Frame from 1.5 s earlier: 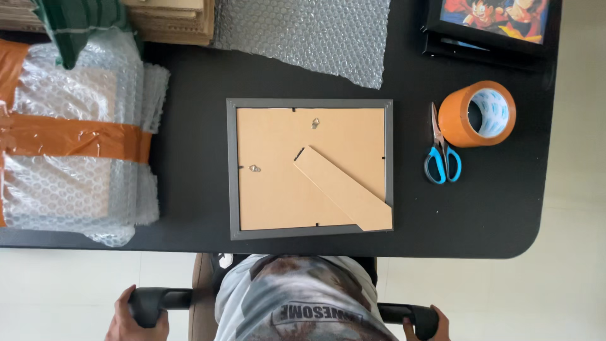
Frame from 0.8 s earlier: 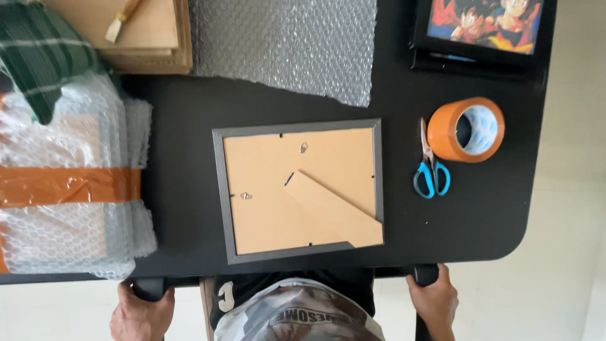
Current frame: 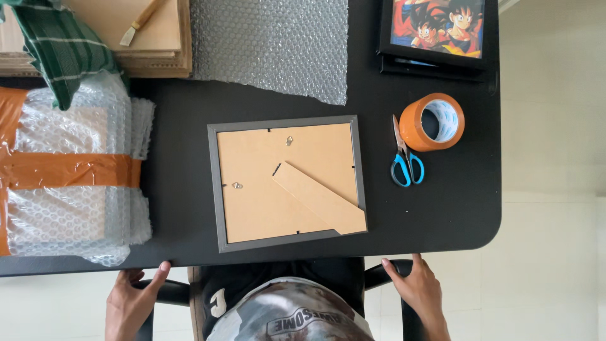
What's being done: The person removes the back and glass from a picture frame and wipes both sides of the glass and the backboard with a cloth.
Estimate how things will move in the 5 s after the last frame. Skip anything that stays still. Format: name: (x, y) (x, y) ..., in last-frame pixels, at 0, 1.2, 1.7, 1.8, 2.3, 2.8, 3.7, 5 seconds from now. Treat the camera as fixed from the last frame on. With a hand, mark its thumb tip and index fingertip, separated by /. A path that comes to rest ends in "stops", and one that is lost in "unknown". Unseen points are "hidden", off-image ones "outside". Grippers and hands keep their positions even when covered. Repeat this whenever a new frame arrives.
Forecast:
small wooden-handled knife: (141, 20) (141, 20) (141, 20) (141, 20) (141, 20) (141, 20) (150, 41) (295, 148)
left hand: (168, 264)/(144, 270) (262, 186)/(256, 172) (285, 186)/(284, 167) (276, 184)/(280, 168) (229, 178)/(233, 169) (220, 181)/(219, 175) (215, 179)/(215, 182) (234, 128)/(234, 119)
right hand: (386, 258)/(414, 252) (341, 220)/(353, 199) (332, 219)/(343, 206) (335, 222)/(346, 213) (340, 202)/(350, 202) (227, 101)/(227, 96) (162, 42)/(162, 42) (294, 154)/(293, 148)

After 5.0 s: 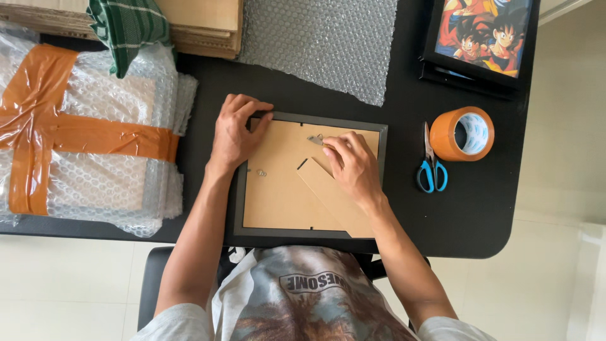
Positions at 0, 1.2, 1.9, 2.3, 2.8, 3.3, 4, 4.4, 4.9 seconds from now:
small wooden-handled knife: (328, 143) (314, 130) (316, 127) (316, 123) (332, 112) (302, 186) (275, 177) (269, 174) (264, 166)
left hand: (269, 116)/(271, 107) (287, 113)/(284, 111) (287, 108)/(286, 111) (287, 106)/(286, 113) (285, 104)/(284, 110) (246, 167)/(245, 153) (245, 209)/(233, 188) (244, 211)/(233, 187) (240, 210)/(232, 182)
right hand: (325, 149)/(325, 143) (315, 133)/(313, 130) (318, 127)/(324, 128) (319, 124)/(325, 124) (328, 123)/(331, 123) (315, 191)/(298, 182) (283, 182)/(286, 179) (275, 174)/(279, 172) (268, 166)/(268, 161)

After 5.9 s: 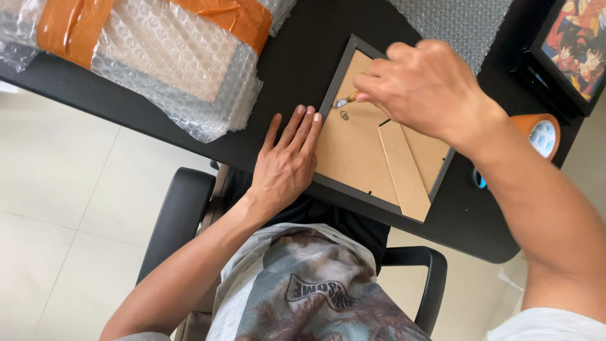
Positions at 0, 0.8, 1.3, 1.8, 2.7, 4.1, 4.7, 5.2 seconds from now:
small wooden-handled knife: (351, 98) (403, 191) (400, 199) (400, 199) (392, 201) (380, 203) stops
left hand: (309, 146)/(319, 116) (350, 191)/(351, 155) (353, 198)/(353, 157) (354, 197)/(353, 156) (355, 196)/(353, 153) (350, 192)/(348, 150) stops
right hand: (359, 99)/(388, 96) (410, 197)/(409, 191) (408, 203)/(404, 199) (409, 200)/(405, 199) (403, 208)/(391, 194) (388, 202)/(385, 199) stops

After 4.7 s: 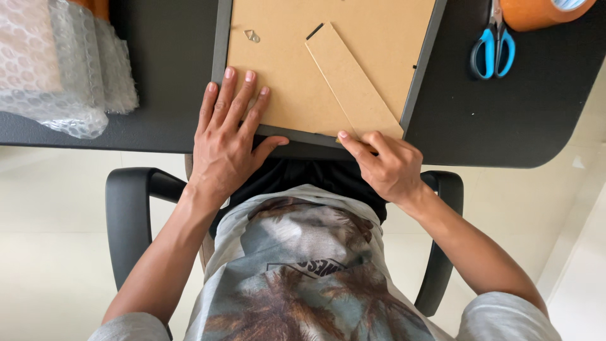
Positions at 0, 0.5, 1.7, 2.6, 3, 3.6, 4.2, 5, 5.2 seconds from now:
small wooden-handled knife: (339, 139) (337, 139) (397, 92) (392, 90) (394, 90) (419, 101) (470, 34) (448, 12) outside
left hand: (290, 138)/(267, 88) (290, 137)/(266, 88) (366, 84)/(377, 22) (378, 69)/(392, 11) (378, 67)/(392, 10) (376, 70)/outside (264, 60)/(259, 43) (253, 70)/(254, 69) (251, 70)/(251, 70)
right hand: (352, 136)/(339, 137) (350, 135)/(337, 136) (417, 103)/(420, 95) (415, 92)/(414, 95) (417, 93)/(416, 94) (441, 111)/(438, 106) (499, 54)/(504, 33) (461, 26)/(472, 27) outside

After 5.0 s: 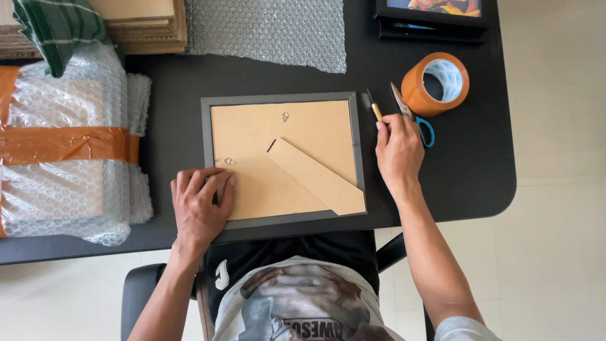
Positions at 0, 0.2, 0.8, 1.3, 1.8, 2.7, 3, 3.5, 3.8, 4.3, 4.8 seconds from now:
brown backboard with stand: (285, 159) (285, 159) (285, 159) (285, 159) (285, 159) (285, 159) (285, 159) (283, 158) (285, 157) (282, 143) (363, 109)
small wooden-handled knife: (377, 112) (339, 78) (261, 48) (262, 53) stops
blue-handled scissors: (410, 115) (410, 115) (410, 115) (412, 118) (345, 58) (286, 49) stops
left hand: (230, 178)/(231, 178) (229, 179)/(229, 179) (228, 180)/(226, 180) (233, 178)/(233, 178) (230, 180)/(229, 180) (222, 181)/(221, 177) (215, 176)/(202, 160) (202, 174)/(205, 159) (201, 174)/(204, 159) (198, 173)/(208, 157) (236, 169)/(230, 150)
right hand: (379, 123)/(385, 123) (350, 85)/(353, 82) (282, 56)/(284, 43) (400, 146)/(422, 134) (344, 86)/(356, 59) (303, 195)/(305, 157) (301, 195)/(305, 155) (274, 172)/(281, 139) (275, 166)/(283, 142) (286, 150)/(295, 123) (347, 100)/(359, 110)

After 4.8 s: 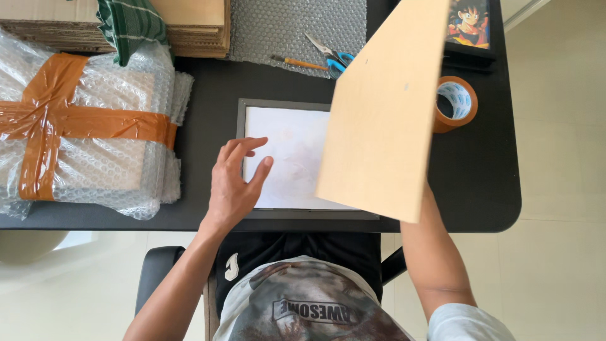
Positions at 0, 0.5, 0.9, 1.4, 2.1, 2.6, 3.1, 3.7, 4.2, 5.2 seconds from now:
brown backboard with stand: (386, 114) (391, 102) (391, 96) (378, 109) (300, 166) (246, 189) (246, 184) (235, 179) (249, 144) (284, 113)
green plaid cloth: (131, 24) (131, 24) (131, 24) (131, 24) (131, 24) (131, 24) (131, 24) outside outside (365, 109)
left hand: (269, 157)/(265, 141) (317, 146)/(317, 130) (321, 141)/(312, 121) (320, 153)/(314, 142) (267, 171)/(269, 168) (217, 197)/(216, 193) (212, 194)/(213, 191) (176, 184)/(201, 176) (197, 134)/(219, 142) (262, 100)/(278, 97)
right hand: (376, 100)/(385, 111) (442, 120)/(416, 97) (473, 148)/(435, 95) (420, 118)/(414, 106) (343, 126)/(330, 130) (336, 110)/(317, 113) (218, 67)/(211, 64) outside outside (357, 99)/(348, 57)

